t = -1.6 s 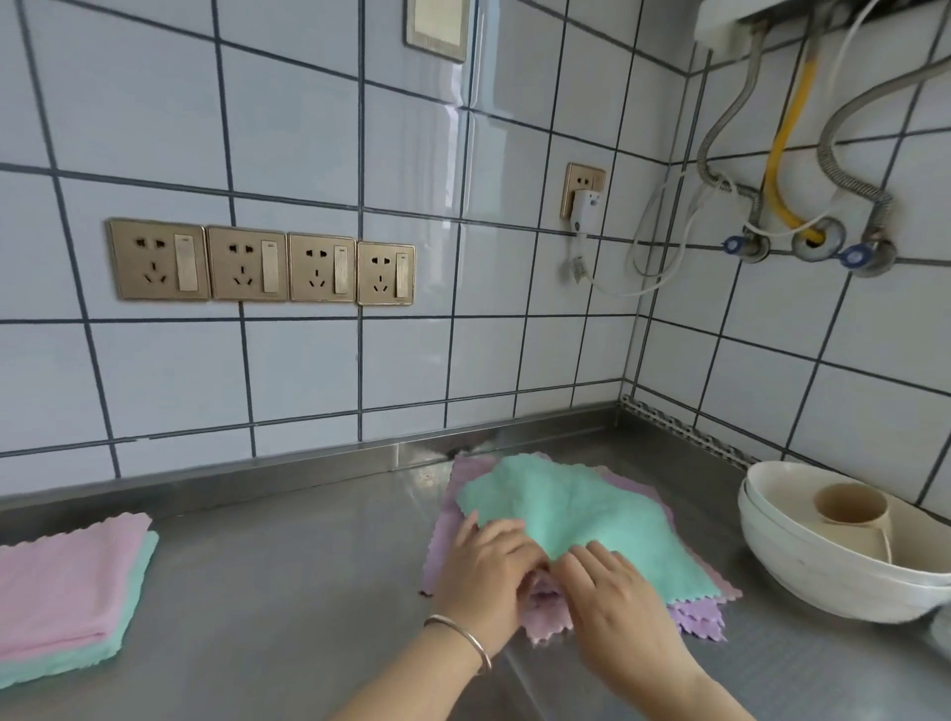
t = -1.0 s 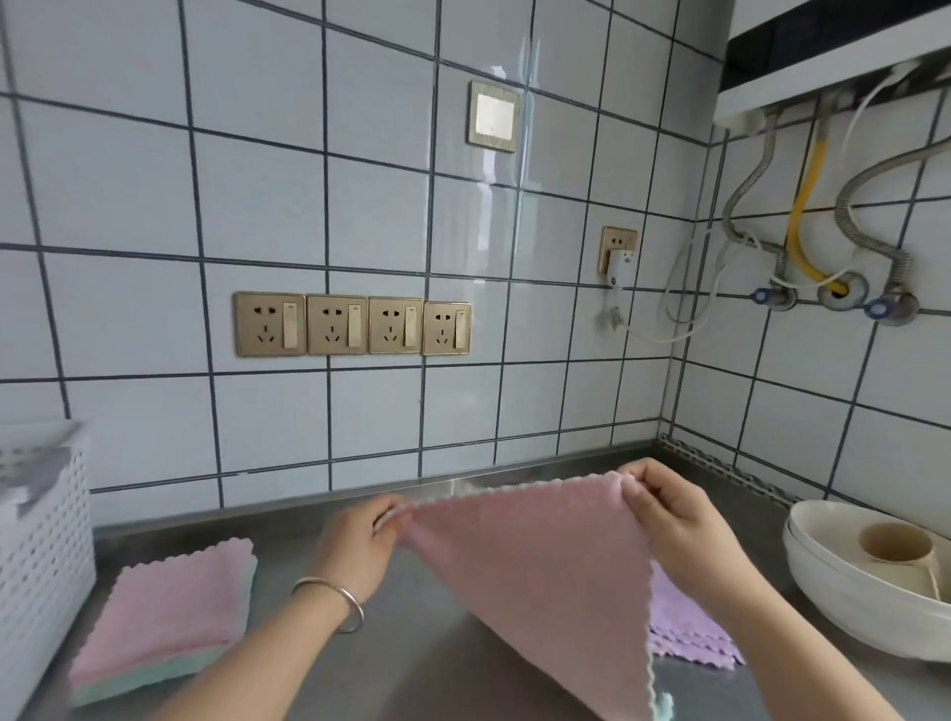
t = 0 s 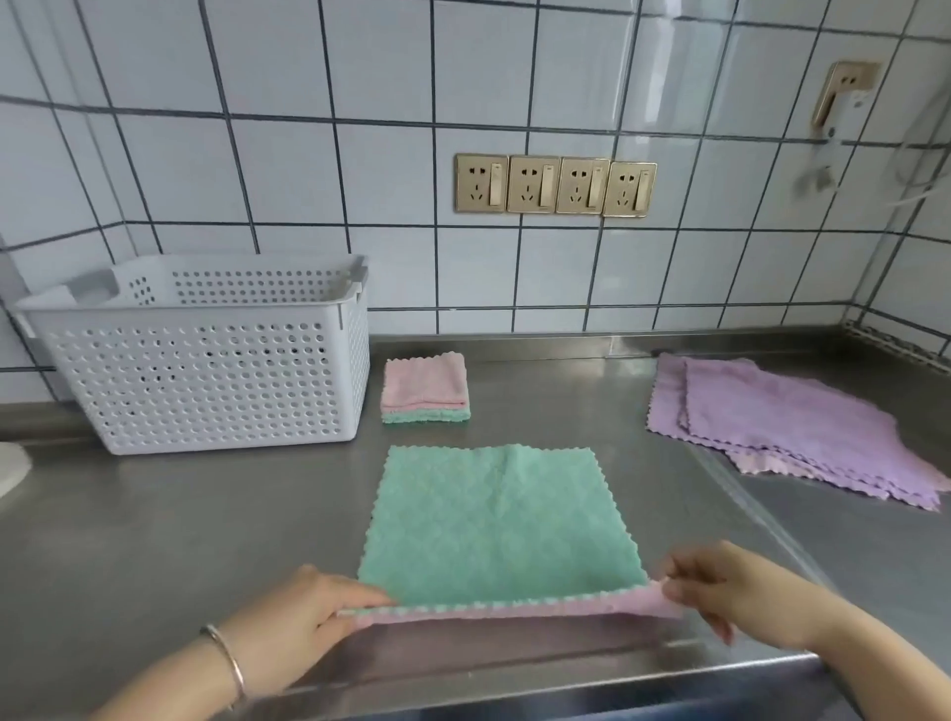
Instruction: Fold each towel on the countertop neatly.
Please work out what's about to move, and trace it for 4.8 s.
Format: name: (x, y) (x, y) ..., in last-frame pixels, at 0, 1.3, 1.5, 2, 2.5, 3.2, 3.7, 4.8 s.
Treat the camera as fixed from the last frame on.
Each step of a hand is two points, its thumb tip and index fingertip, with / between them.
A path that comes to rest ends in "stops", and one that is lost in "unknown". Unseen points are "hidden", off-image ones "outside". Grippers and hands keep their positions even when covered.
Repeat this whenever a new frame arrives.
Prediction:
pink and green towel: (501, 532) (494, 534) (494, 534) (496, 529) (502, 535) (455, 524) (425, 520) (420, 523)
left hand: (382, 611)/(415, 614) (381, 478)/(367, 489) (387, 483)/(373, 491) (500, 564)/(507, 506) (507, 576)/(508, 513) (515, 469)/(509, 507) (408, 477)/(408, 492) (420, 518)/(425, 491)
right hand: (661, 588)/(686, 606) (601, 475)/(601, 483) (599, 475)/(603, 482) (511, 536)/(505, 494) (610, 522)/(637, 516) (515, 539)/(504, 520) (482, 551)/(456, 486) (438, 519)/(430, 483)

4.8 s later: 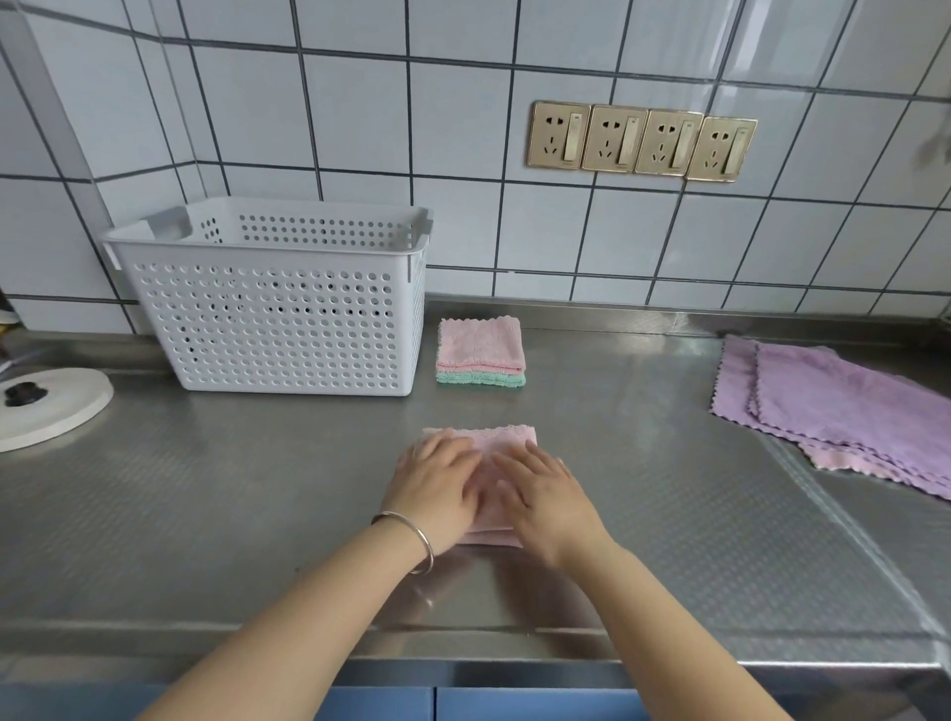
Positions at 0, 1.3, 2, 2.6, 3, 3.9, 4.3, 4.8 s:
pink and green towel: (481, 480) (573, 363) stops
purple and gray towel: (851, 409) (851, 409) (851, 409) (878, 418) (876, 422) (794, 327) (604, 302) (507, 453)
left hand: (482, 475)/(485, 450) (584, 392)/(571, 359) (657, 372)/(655, 349) (758, 410)/(751, 405) (793, 397)/(792, 401) (709, 211)/(726, 224) (501, 159)/(516, 174) (391, 483)/(379, 485)
right hand: (504, 478)/(490, 443) (586, 383)/(581, 362) (698, 392)/(691, 382) (791, 459)/(800, 452) (799, 411)/(812, 424) (945, 290)/outside (753, 216)/(728, 208) (634, 508)/(625, 497)

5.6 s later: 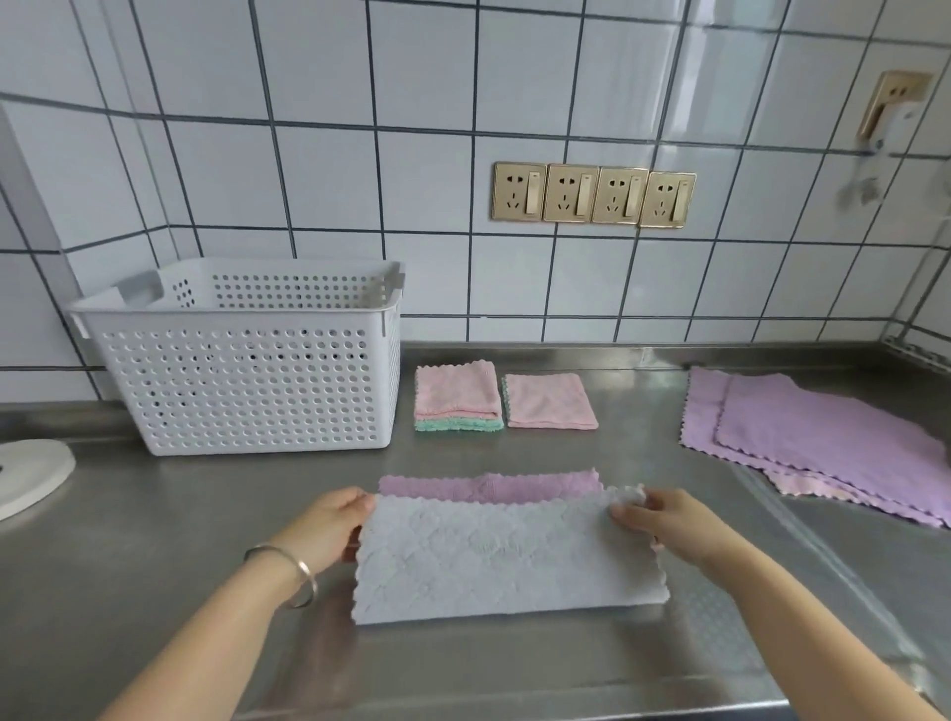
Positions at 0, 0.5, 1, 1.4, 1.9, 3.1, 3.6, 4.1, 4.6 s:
purple and gray towel: (508, 550) (500, 521) (500, 521) (506, 514) (508, 523) (435, 511) (432, 519) (442, 519) (447, 526)
left hand: (372, 504)/(373, 529) (375, 468)/(368, 482) (404, 472)/(375, 471) (503, 533)/(492, 484) (520, 559)/(503, 490) (416, 468)/(399, 467) (406, 488)/(379, 469) (449, 521)/(447, 477) (444, 537)/(433, 495)
right hand: (611, 513)/(623, 531) (591, 478)/(597, 490) (592, 466)/(605, 451) (525, 525)/(515, 480) (618, 511)/(628, 496) (477, 562)/(450, 510) (489, 546)/(453, 492) (468, 521)/(448, 477) (497, 515)/(506, 480)

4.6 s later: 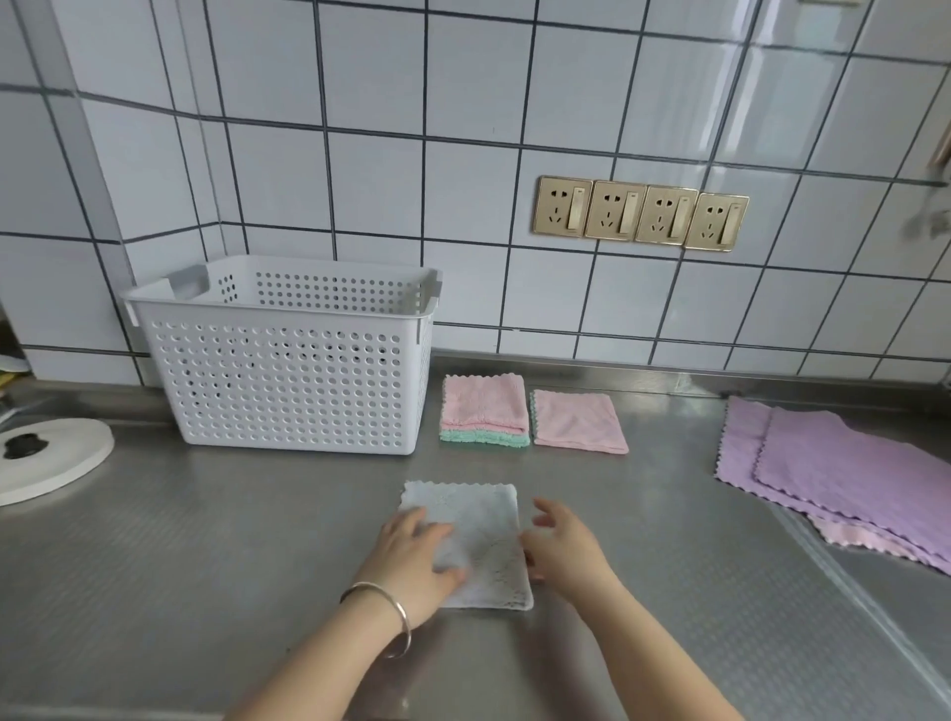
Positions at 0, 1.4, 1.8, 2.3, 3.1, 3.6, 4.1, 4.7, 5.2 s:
purple and gray towel: (468, 544) (577, 405) stops
purple and gray towel: (854, 473) (854, 473) (854, 473) (854, 473) (882, 484) (893, 423) (689, 389) (508, 536) (509, 600)
left hand: (465, 556)/(456, 510) (540, 394)/(532, 403) (562, 396)/(558, 386) (744, 465)/(738, 447) (795, 460)/(801, 465) (803, 373)/(820, 380) (592, 268)/(600, 276) (349, 582)/(375, 586) (330, 681)/(343, 690)
right hand: (520, 537)/(531, 502) (614, 413)/(627, 405) (618, 418)/(628, 402) (832, 500)/(832, 481) (906, 520)/(881, 518) outside (798, 315)/(812, 325) (640, 611)/(626, 596) outside

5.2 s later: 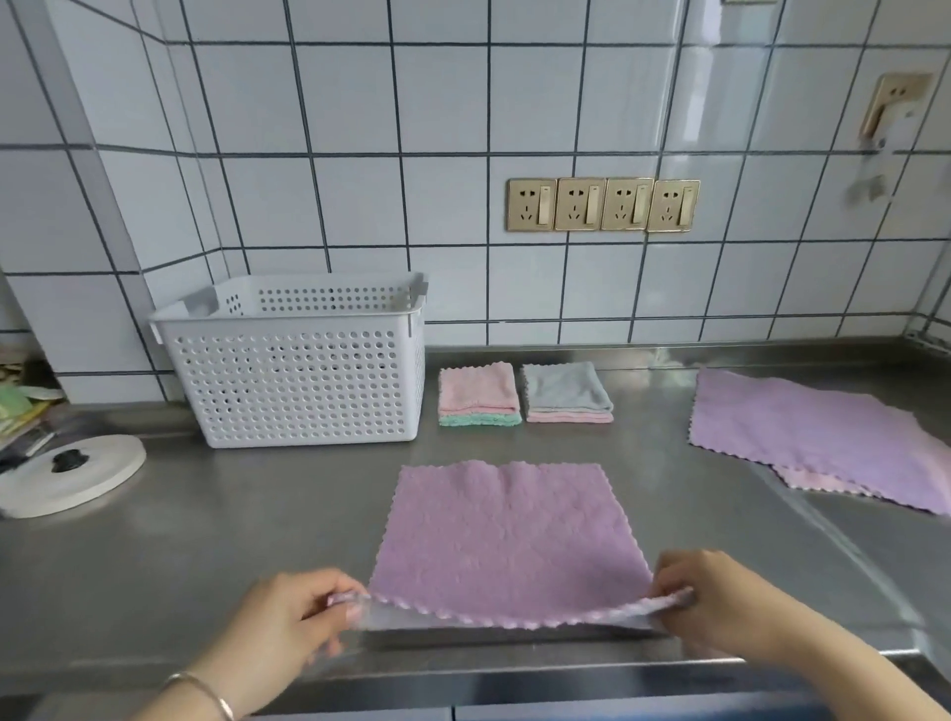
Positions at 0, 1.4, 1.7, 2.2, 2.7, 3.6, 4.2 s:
purple and gray towel: (508, 546) (499, 526) (506, 525) (510, 529) (512, 526) (441, 517) (448, 519)
left hand: (360, 609)/(371, 610) (435, 477)/(417, 444) (517, 532)/(500, 485) (519, 555)/(496, 489) (551, 538)/(525, 478) (409, 476)/(395, 471) (442, 506)/(430, 470)
right hand: (655, 621)/(665, 635) (562, 478)/(573, 451) (518, 511)/(511, 535) (614, 532)/(636, 494) (612, 523)/(613, 503) (475, 566)/(465, 527) (455, 512)/(466, 487)

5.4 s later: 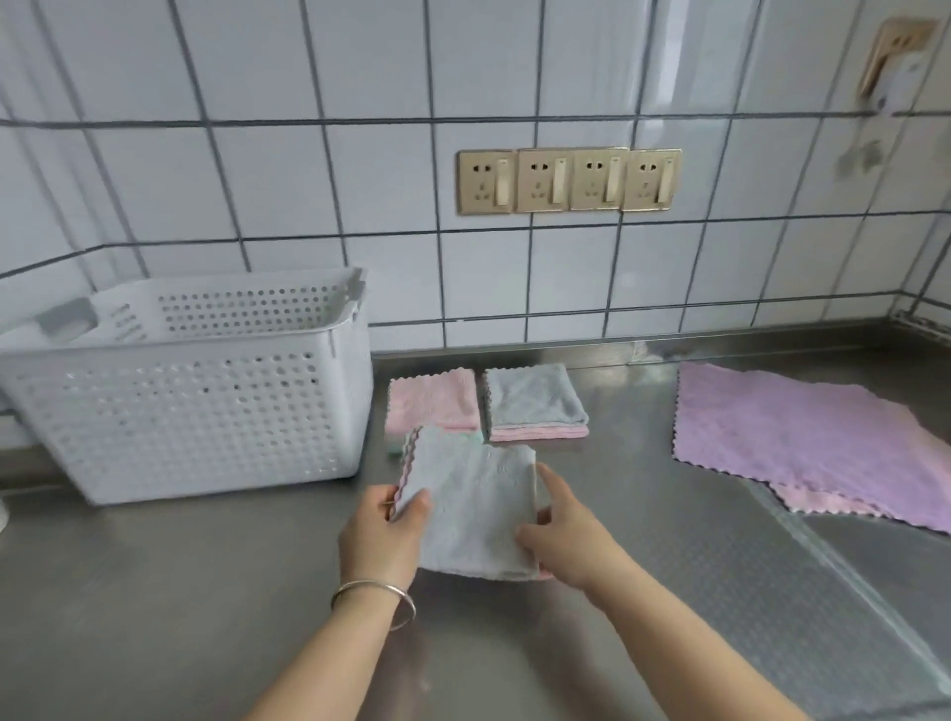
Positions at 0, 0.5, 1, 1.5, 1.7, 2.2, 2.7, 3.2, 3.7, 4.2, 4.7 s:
purple and gray towel: (470, 505) (532, 375) (531, 380) (533, 388) stops
purple and gray towel: (802, 437) (802, 437) (802, 437) (802, 437) (805, 432) (801, 419) (761, 348) (560, 308) (486, 529) (483, 630) (497, 624)
left hand: (424, 485)/(406, 500) (498, 378)/(504, 367) (506, 381)/(502, 365) (706, 444)/(703, 424) (721, 470)/(719, 441) (714, 416)/(721, 412) (700, 282)/(698, 289) (456, 182)/(461, 194) (373, 593)/(377, 588) outside (365, 520)/(357, 553)
right hand: (524, 532)/(527, 460) (578, 378)/(584, 350) (577, 386)/(575, 360) (747, 506)/(752, 494) (764, 522)/(767, 497) (865, 476)/(852, 453) (887, 294)/(861, 282) (682, 218)/(659, 202) (629, 543)/(600, 544) outside/(625, 718) (611, 520)/(613, 537)

